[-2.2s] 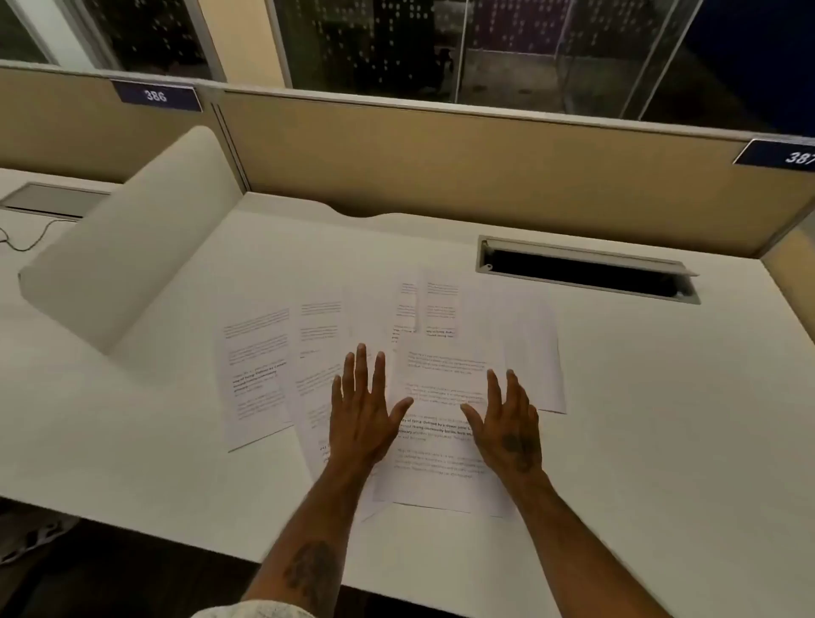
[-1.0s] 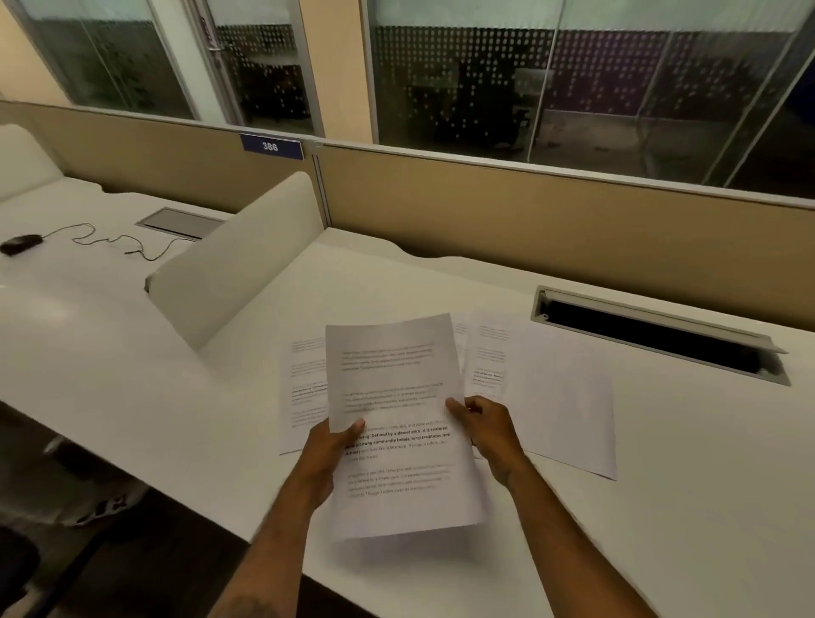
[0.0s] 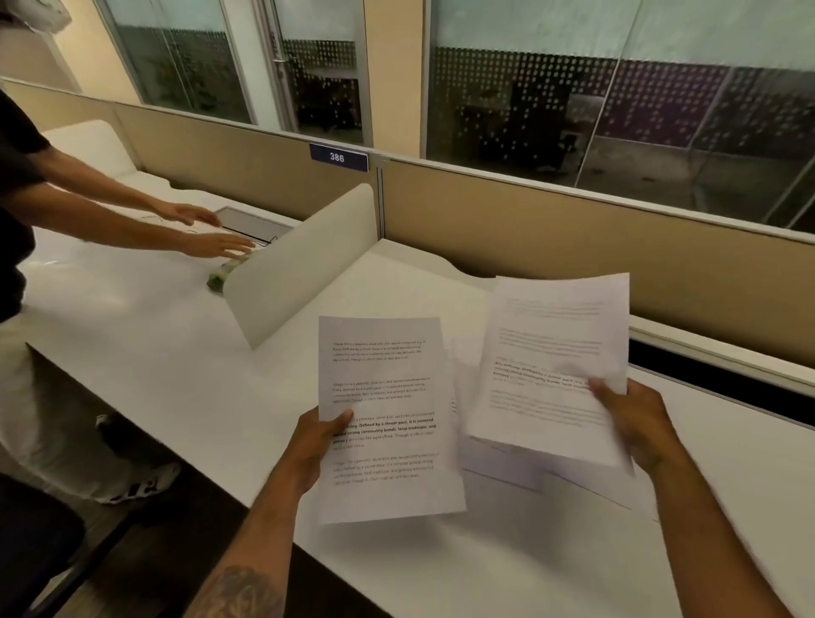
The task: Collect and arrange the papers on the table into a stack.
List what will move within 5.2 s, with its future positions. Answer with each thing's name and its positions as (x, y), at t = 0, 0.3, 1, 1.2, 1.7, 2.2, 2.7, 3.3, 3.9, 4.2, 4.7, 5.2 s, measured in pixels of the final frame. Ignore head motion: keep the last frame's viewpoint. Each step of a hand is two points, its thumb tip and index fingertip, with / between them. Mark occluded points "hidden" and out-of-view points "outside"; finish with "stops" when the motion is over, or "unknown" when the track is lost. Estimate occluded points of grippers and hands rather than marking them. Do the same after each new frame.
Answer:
stack of printed papers: (387, 415) (390, 412) (452, 419) (460, 418) (459, 402) (446, 403) (453, 403) (449, 379) (446, 367) (435, 368) (459, 383) (417, 374)
printed paper sheet: (555, 367) (479, 411) hidden hidden hidden hidden hidden hidden hidden hidden hidden hidden
printed paper sheet: (599, 484) (599, 484) (622, 430) (620, 429) (676, 430) (604, 487) (595, 487) (576, 414) (602, 346) (524, 367) hidden hidden
printed paper sheet: hidden hidden hidden hidden hidden hidden hidden (600, 374) (600, 374) (600, 374) (600, 374) (544, 385)
left hand: (357, 412)/(358, 403) (394, 408)/(397, 401) (418, 411)/(422, 405) (424, 412)/(427, 404) (424, 397)/(425, 390) (413, 399)/(416, 393) (420, 397)/(421, 390) (416, 375)/(418, 372) (414, 364)/(414, 360) (425, 364)/(425, 359) (429, 377)/(424, 373) (387, 373)/(385, 368)
right hand: (588, 377)/(588, 380) (515, 410)/(513, 409) (631, 479)/(660, 495) (642, 500)/(685, 523) (694, 413)/(711, 406) (517, 547)/(534, 536) (616, 516)/(645, 524) (600, 431)/(633, 441) (631, 359)/(633, 356) (553, 370)/(545, 368) (498, 379)/(506, 375) (551, 428)/(589, 431)

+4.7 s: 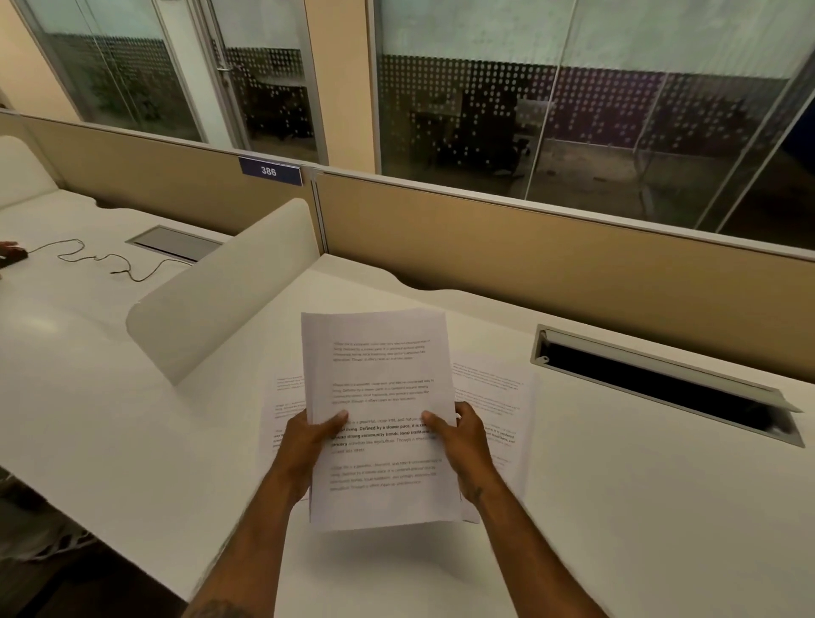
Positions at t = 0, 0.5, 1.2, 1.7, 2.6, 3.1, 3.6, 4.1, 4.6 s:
stack of printed papers: (381, 417) (339, 410) (309, 393) (324, 402) (295, 397) (296, 396) (297, 402) (284, 410) (247, 409)
printed paper sheet: (494, 420) (466, 416) (340, 360) (236, 386) hidden hidden hidden hidden hidden
printed paper sheet: hidden (448, 501) (448, 501) (448, 501) (456, 421) (517, 444) (500, 476) (466, 427) (441, 448)
left hand: (349, 413)/(349, 406) (304, 410)/(308, 402) (292, 390)/(297, 383) (283, 394)/(291, 395) (255, 403)/(261, 394) (258, 402)/(263, 392) (261, 407)/(268, 399) (246, 420)/(252, 409) (207, 417)/(216, 408)
right hand: (424, 408)/(436, 402) (491, 450)/(530, 449) (428, 397)/(436, 393) (360, 407)/(372, 404) (502, 440)/(525, 431) (438, 515)/(432, 486) (511, 487)/(555, 502) (480, 437)/(492, 433) (445, 459)/(477, 459)

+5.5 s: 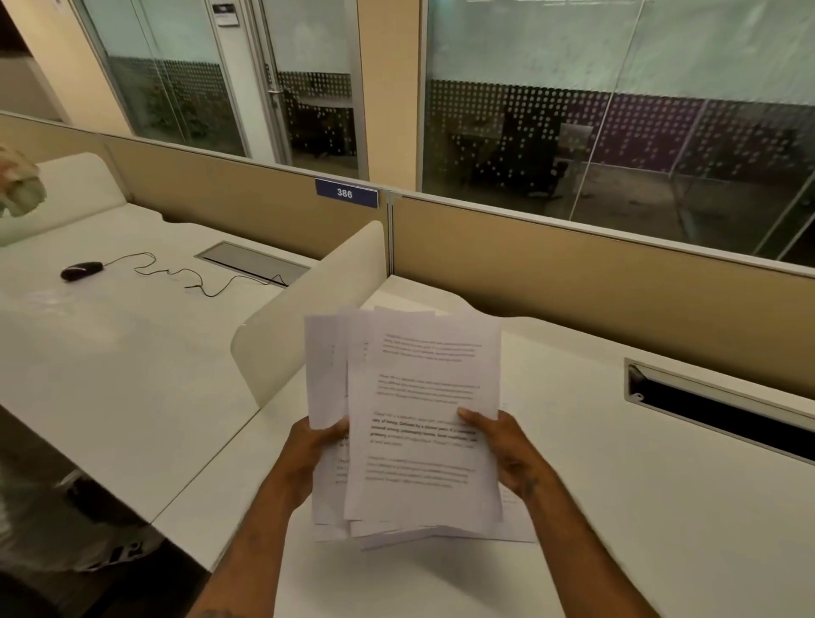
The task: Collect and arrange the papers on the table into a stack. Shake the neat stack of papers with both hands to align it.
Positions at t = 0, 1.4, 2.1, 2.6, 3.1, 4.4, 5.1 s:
stack of printed papers: (337, 420) (299, 449) (339, 441) (477, 455) (582, 490) (623, 509) (633, 462)
printed paper sheet: (509, 520) (426, 461) (533, 399) (505, 455) hidden hidden hidden
left hand: (353, 418)/(356, 414) (267, 459)/(266, 447) (306, 449)/(308, 437) (438, 439)/(439, 440) (540, 482)/(533, 477) (589, 514)/(587, 502) (531, 474)/(518, 437)
right hand: (458, 418)/(453, 410) (449, 469)/(478, 463) (547, 427)/(549, 411) (542, 479)/(536, 463) (628, 509)/(624, 475) (657, 520)/(648, 498) (748, 496)/(731, 474)

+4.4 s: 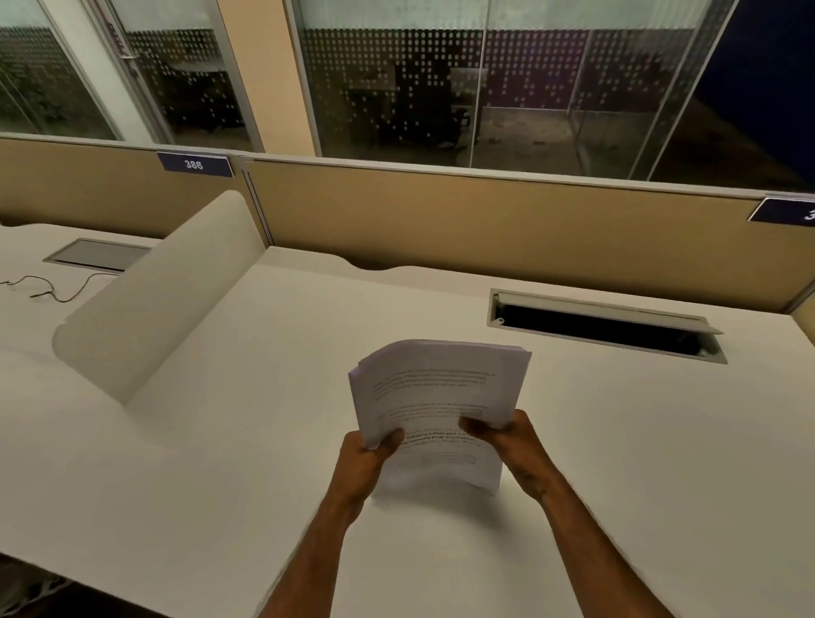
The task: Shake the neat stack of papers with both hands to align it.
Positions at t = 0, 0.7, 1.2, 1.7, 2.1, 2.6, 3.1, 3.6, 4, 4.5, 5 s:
stack of printed papers: (436, 418) (438, 376) (439, 427) (437, 443) (424, 392) (460, 369) (441, 411) (435, 415) (404, 342) (434, 407) (430, 433)
left hand: (405, 430)/(408, 420) (353, 407)/(352, 377) (368, 420)/(370, 416) (382, 461)/(378, 433) (373, 412)/(370, 396) (364, 408)/(330, 378) (403, 406)/(404, 400) (406, 429)/(403, 411) (399, 380)/(383, 354) (332, 384)/(337, 365) (374, 438)/(372, 416)
right hand: (459, 420)/(459, 404) (517, 382)/(510, 367) (507, 422)/(498, 407) (492, 448)/(487, 427) (523, 434)/(512, 409) (497, 361)/(495, 343) (474, 395)/(469, 379) (466, 411)/(458, 402) (477, 420)/(476, 385) (508, 393)/(499, 379) (491, 422)/(486, 410)

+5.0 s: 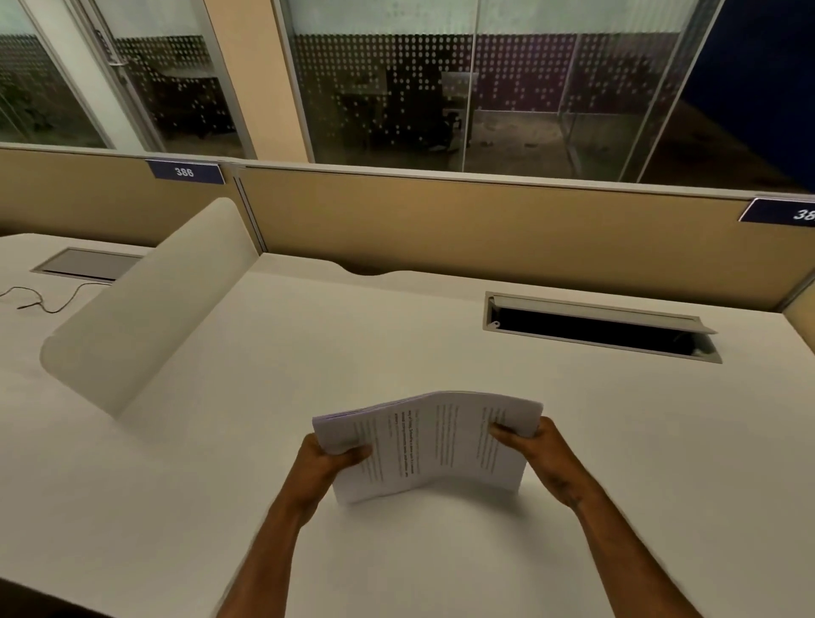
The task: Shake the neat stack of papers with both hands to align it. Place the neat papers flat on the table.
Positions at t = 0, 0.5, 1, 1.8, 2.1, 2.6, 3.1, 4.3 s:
stack of printed papers: (428, 441) (430, 437) (445, 335) (429, 410) (421, 399) (430, 340) (431, 321) (435, 317)
left hand: (371, 448)/(369, 424) (371, 451)/(371, 427) (399, 393)/(381, 365) (385, 407)/(390, 399) (387, 452)/(386, 438) (378, 352)/(389, 368) (386, 328)/(388, 347) (385, 330)/(383, 343)
right hand: (489, 428)/(484, 416) (488, 431)/(485, 419) (471, 373)/(468, 344) (467, 414)/(457, 403) (457, 445)/(452, 441) (475, 361)/(465, 372) (471, 339)/(462, 353) (475, 341)/(476, 350)

